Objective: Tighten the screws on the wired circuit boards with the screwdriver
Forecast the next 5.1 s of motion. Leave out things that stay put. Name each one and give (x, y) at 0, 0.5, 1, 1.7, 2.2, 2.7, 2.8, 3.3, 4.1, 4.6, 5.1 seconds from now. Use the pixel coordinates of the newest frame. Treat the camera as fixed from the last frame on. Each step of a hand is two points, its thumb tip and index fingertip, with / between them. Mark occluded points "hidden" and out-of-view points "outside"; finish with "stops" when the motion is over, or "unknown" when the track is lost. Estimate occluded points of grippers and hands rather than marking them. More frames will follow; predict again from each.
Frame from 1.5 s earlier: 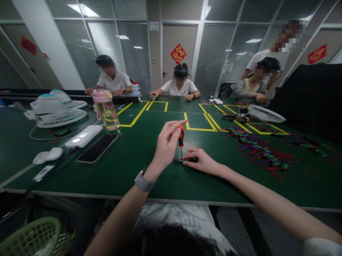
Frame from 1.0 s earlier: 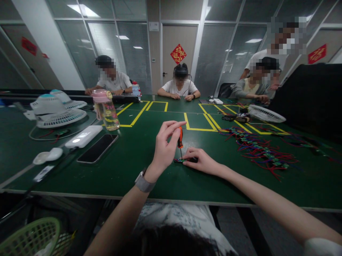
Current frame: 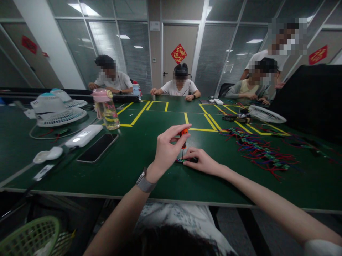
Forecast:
left hand: (189, 135)/(191, 126) (189, 136)/(191, 124) (185, 133)/(192, 125) (186, 133)/(190, 126) (186, 132)/(190, 126) (186, 132)/(189, 125) (183, 130)/(189, 121) (183, 130)/(187, 120) (193, 135)/(194, 128) (192, 129)/(199, 122) (191, 127)/(197, 122)
right hand: (183, 163)/(180, 161) (183, 163)/(180, 161) (183, 163)/(180, 161) (183, 163)/(180, 161) (183, 163)/(180, 161) (183, 163)/(180, 161) (183, 163)/(180, 161) (183, 163)/(180, 161) (187, 152)/(184, 146) (183, 141)/(186, 143) (182, 143)/(183, 144)

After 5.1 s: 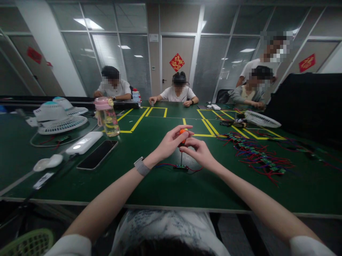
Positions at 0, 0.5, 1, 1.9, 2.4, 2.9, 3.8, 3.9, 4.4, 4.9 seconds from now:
left hand: (188, 134)/(194, 129) (187, 131)/(195, 127) (189, 131)/(198, 123) (189, 129)/(192, 116) (190, 129)/(192, 116) (192, 132)/(197, 142) (191, 132)/(192, 142) (191, 133)/(192, 143) (193, 131)/(195, 142) (192, 131)/(201, 139)
right hand: (180, 149)/(181, 150) (188, 139)/(185, 125) (197, 128)/(184, 121) (199, 131)/(189, 118) (192, 141)/(187, 120) (186, 148)/(174, 130) (181, 141)/(173, 133) (181, 141)/(173, 134) (181, 148)/(178, 135) (182, 141)/(174, 138)

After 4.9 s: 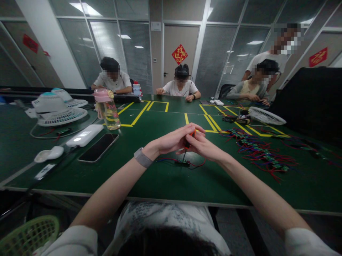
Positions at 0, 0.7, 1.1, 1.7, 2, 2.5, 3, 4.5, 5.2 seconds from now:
orange and black screwdriver: (188, 144) (187, 143) (186, 143) (186, 142) (187, 142) (185, 143) (184, 143) (181, 139) (157, 129)
left hand: (196, 126)/(205, 135) (195, 129)/(199, 119) (193, 128)/(196, 118) (195, 133)/(199, 124) (193, 130)/(202, 123) (195, 134)/(198, 133) (193, 133)/(197, 130) (185, 131)/(187, 118) (154, 118)/(150, 109)
right hand: (185, 136)/(177, 132) (181, 139)/(183, 140) (181, 139)/(184, 140) (185, 139)/(185, 129) (186, 141)/(185, 133) (181, 156)/(183, 149) (186, 166)/(182, 155) (189, 166)/(184, 163) (187, 164)/(182, 165)

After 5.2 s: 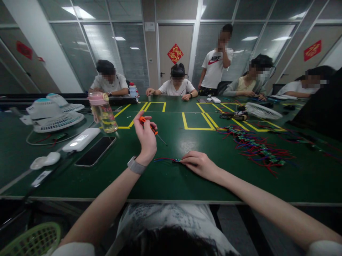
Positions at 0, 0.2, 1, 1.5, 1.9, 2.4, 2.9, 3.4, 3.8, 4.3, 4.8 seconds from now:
orange and black screwdriver: (153, 129) (163, 134) (170, 154) (170, 154) (170, 154) (167, 131) (171, 136) (175, 138) (177, 139) (177, 140) (183, 140)
left hand: (149, 119)/(145, 110) (177, 138)/(174, 139) (177, 163)/(176, 160) (177, 164)/(176, 161) (177, 163)/(177, 161) (173, 135)/(175, 127) (174, 126)/(167, 121) (180, 131)/(174, 125) (182, 133)/(176, 126) (182, 133)/(178, 126) (190, 134)/(192, 130)
right hand: (185, 163)/(180, 165) (185, 163)/(179, 162) (183, 161)/(182, 164) (183, 162)/(183, 165) (184, 162)/(183, 165) (182, 160)/(181, 161) (182, 161)/(182, 161) (182, 161)/(181, 160) (182, 162)/(182, 161) (182, 162)/(181, 161) (184, 163)/(179, 155)

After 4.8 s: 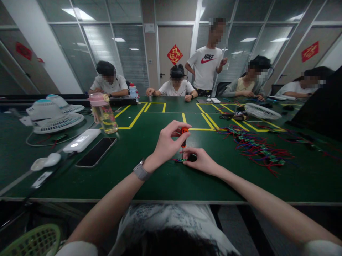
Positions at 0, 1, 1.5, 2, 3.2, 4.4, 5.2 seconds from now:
orange and black screwdriver: (184, 141) (178, 140) (181, 141) (181, 141) (181, 140) (178, 139) (174, 152)
left hand: (191, 135)/(192, 130) (181, 128)/(183, 123) (182, 130)/(188, 121) (182, 130)/(188, 119) (182, 131)/(188, 120) (180, 131)/(178, 117) (179, 163)/(180, 155)
right hand: (185, 163)/(180, 155) (185, 162)/(179, 156) (184, 162)/(179, 156) (185, 162)/(179, 156) (184, 162)/(182, 160) stops

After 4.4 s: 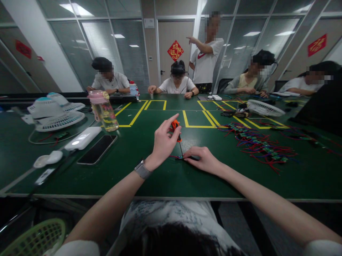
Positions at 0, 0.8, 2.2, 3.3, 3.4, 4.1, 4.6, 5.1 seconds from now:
orange and black screwdriver: (178, 136) (175, 149) (158, 126) (162, 128) stops
small circuit board with red and blue wires: (181, 158) (182, 159) (187, 160) (232, 158) (232, 158) (232, 158) (235, 161) (291, 185)
left hand: (180, 128)/(179, 114) (180, 160)/(181, 153) (173, 127)/(172, 124) (175, 129)/(174, 128) stops
right hand: (186, 159)/(183, 160) (185, 159)/(181, 159) (189, 159)/(188, 161) (237, 159)/(236, 160) (237, 160)/(236, 162) (236, 159)/(235, 162) (237, 162)/(238, 166) (302, 196)/(299, 188)

